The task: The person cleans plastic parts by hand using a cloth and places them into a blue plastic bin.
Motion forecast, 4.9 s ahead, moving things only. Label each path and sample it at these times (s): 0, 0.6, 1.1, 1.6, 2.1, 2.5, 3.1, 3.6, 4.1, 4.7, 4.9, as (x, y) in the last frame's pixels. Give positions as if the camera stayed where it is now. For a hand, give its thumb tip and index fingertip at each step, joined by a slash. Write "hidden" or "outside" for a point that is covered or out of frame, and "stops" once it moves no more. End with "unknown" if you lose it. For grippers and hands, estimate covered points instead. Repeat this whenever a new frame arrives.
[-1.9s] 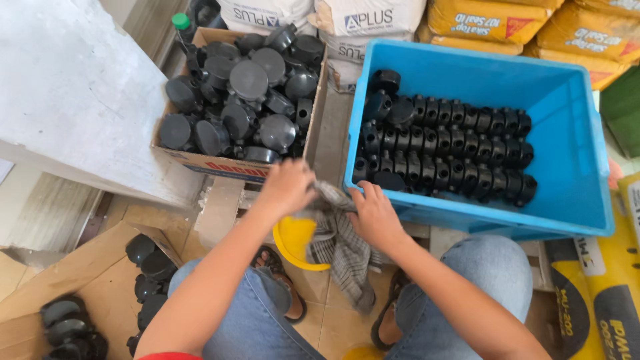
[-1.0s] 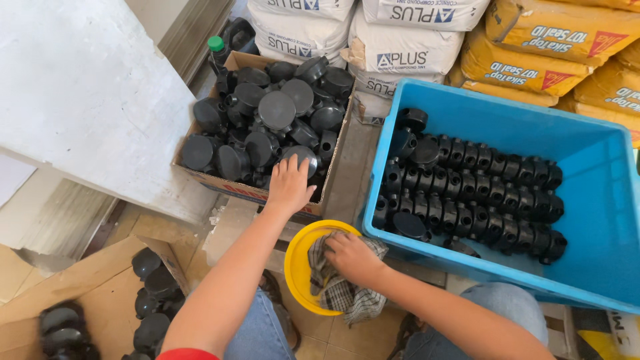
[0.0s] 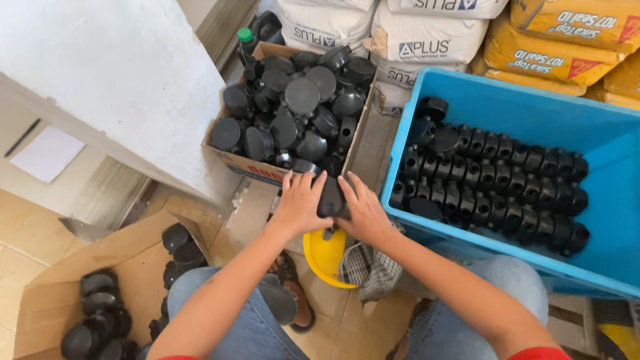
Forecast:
grey checkered cloth: (369, 268) (366, 251) (379, 247) (380, 237) (377, 236) (379, 236) (378, 233) (381, 237) (379, 235) (380, 234) (376, 229)
round black plastic junction box: (331, 197) (337, 224) (335, 221) (336, 217) (331, 217) (336, 214) (335, 215) (332, 215) (333, 217) (332, 216) (327, 217)
left hand: (329, 221)/(324, 174) (339, 244)/(332, 203) (342, 245)/(328, 203) (337, 242)/(335, 199) (326, 238)/(332, 199) (336, 236)/(327, 186) (340, 243)/(331, 181) (330, 241)/(323, 201) (333, 235)/(319, 202) (336, 238)/(325, 197) (334, 232)/(326, 196)
right hand: (335, 221)/(338, 179) (358, 233)/(361, 230) (338, 242)/(342, 213) (338, 253)/(341, 215) (336, 259)/(338, 219) (335, 239)/(343, 205) (332, 254)/(337, 217) (331, 241)/(338, 207) (324, 236)/(334, 200) (326, 239)/(332, 203) (322, 252)/(320, 218)

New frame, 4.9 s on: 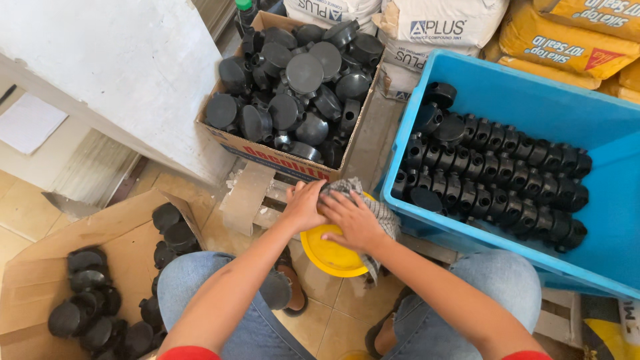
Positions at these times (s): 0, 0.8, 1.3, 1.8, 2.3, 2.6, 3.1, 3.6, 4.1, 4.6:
grey checkered cloth: (375, 218) (379, 219) (382, 224) (382, 224) (381, 233) stops
round black plastic junction box: (326, 204) (333, 203) (335, 197) (335, 199) (343, 198) (340, 200) stops
left hand: (332, 220)/(325, 182) (328, 220)/(334, 185) (337, 203)/(332, 179) (337, 207)/(331, 184) (344, 206)/(341, 188) (342, 210)/(336, 189) (341, 212)/(339, 192) (341, 208)/(343, 190) (340, 211)/(339, 192) (335, 210)/(336, 191)
right hand: (319, 240)/(318, 205) (330, 232)/(335, 190) (330, 225)/(335, 189) (327, 230)/(335, 189) (338, 209)/(342, 183) (330, 220)/(344, 184) (331, 216)/(341, 184) (335, 211)/(344, 182) (333, 219)/(346, 185) (335, 220)/(345, 188)

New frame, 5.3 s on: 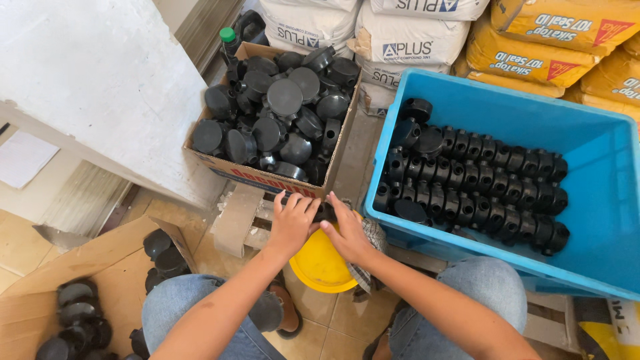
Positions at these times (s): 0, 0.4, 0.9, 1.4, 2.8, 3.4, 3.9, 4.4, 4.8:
grey checkered cloth: (369, 243) (371, 243) (368, 248) (365, 247) (355, 246) (361, 237) (365, 236) (358, 238) (357, 237)
round black plastic junction box: (323, 212) (319, 217) (319, 219) (317, 221) (316, 221) (317, 223) (323, 227) (314, 222) (311, 221)
left hand: (322, 221)/(319, 201) (325, 229)/(308, 205) (330, 232)/(313, 203) (319, 235)/(313, 204) (323, 229)/(316, 205) (322, 231)/(313, 201) (327, 242)/(326, 200) (318, 238)/(310, 205) (313, 237)/(306, 207)
right hand: (322, 224)/(331, 194) (323, 233)/(327, 201) (326, 228)/(326, 201) (332, 220)/(329, 213) (341, 201)/(338, 202) (324, 237)/(319, 215) (318, 242)/(315, 220) (312, 255)/(320, 221) (311, 244)/(318, 217)

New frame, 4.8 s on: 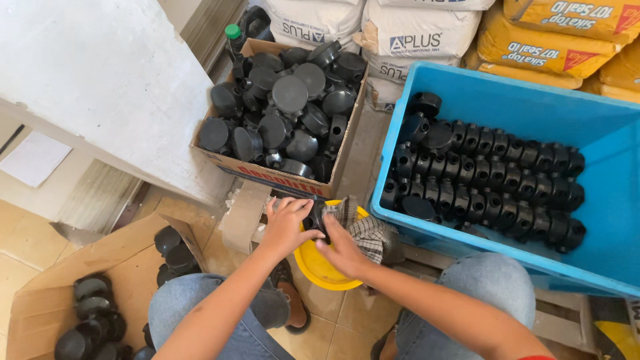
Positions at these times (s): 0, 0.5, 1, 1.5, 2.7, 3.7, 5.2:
left hand: (318, 234)/(311, 204) (318, 236)/(313, 204) (319, 239)/(314, 207) (315, 238)/(309, 206) (302, 234)/(297, 195) (317, 227)/(317, 205) (313, 223)/(298, 185)
right hand: (315, 242)/(323, 214) (316, 250)/(322, 218) (313, 233)/(318, 209) (311, 235)/(314, 209) (304, 265)/(307, 239) (309, 259)/(318, 216) (305, 258)/(307, 221)

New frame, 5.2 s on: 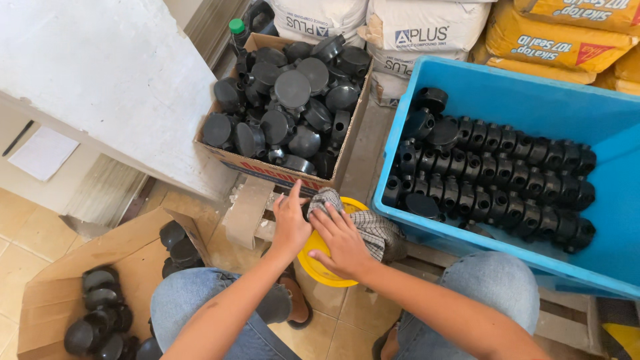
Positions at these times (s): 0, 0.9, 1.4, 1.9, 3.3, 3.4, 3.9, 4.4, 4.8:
grey checkered cloth: (360, 226) (374, 234) (374, 232) (362, 228) (371, 235) stops
round black plastic junction box: (308, 210) (318, 208) (320, 209) (315, 215) (321, 218) (323, 218) (321, 218) (320, 214) (317, 217)
left hand: (315, 219)/(300, 180) (321, 222)/(309, 202) (319, 216)/(316, 208) (324, 233)/(304, 201) (320, 243)/(309, 201) stops
right hand: (306, 254)/(308, 217) (321, 225)/(323, 195) (322, 229)/(324, 197) (313, 262)/(320, 221) (337, 227)/(327, 220) (335, 233)/(325, 225) (330, 227)/(320, 221) (321, 234)/(313, 231) (329, 222)/(322, 211)

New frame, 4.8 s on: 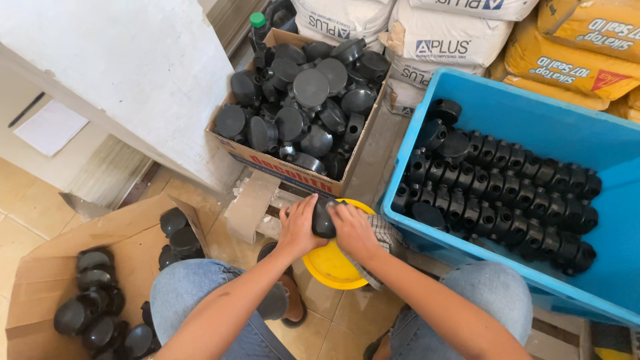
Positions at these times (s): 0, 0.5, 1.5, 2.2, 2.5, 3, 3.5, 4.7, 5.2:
round black plastic junction box: (324, 217) (323, 212) (330, 220) (450, 171) (445, 176) (430, 183) (429, 185) (430, 179) (430, 179)
left hand: (326, 242)/(316, 195) (325, 238)/(310, 194) (318, 254)/(331, 199) (430, 196)/(456, 146) (418, 188)/(448, 157) (417, 178)/(412, 175) (427, 168)/(426, 172) (437, 150)/(453, 139) (437, 148)/(438, 142)
right hand: (336, 223)/(329, 211) (325, 228)/(324, 217) (315, 246)/(331, 196) (427, 195)/(451, 146) (431, 197)/(451, 156) (431, 203)/(435, 170) (420, 201)/(436, 171) (429, 204)/(450, 165) (460, 163)/(473, 144)

